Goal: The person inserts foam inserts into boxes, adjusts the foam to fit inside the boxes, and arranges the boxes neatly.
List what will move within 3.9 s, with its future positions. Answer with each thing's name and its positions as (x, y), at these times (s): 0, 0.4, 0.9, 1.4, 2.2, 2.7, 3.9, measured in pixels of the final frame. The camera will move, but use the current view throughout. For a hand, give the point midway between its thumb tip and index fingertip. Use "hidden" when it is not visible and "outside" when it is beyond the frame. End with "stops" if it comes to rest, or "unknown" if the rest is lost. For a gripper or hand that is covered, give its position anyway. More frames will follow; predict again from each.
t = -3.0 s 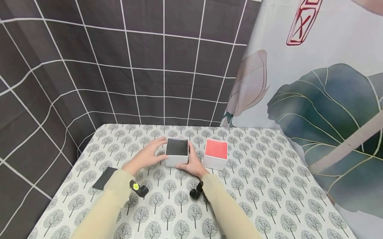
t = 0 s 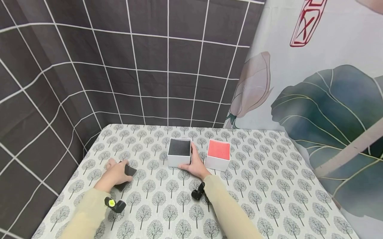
black square foam insert: (123, 176) (132, 167) (143, 160) (155, 150) (179, 140) (182, 144) (180, 146)
left hand: (131, 172) (138, 165) (150, 155) (164, 146) (185, 140) (191, 147) (181, 143)

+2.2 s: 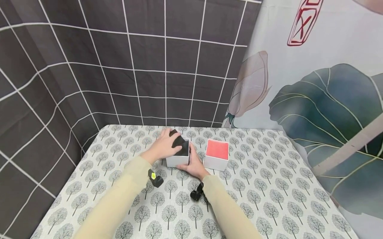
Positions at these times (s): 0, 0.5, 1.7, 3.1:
left hand: (184, 140) (189, 147) (180, 143) (184, 150)

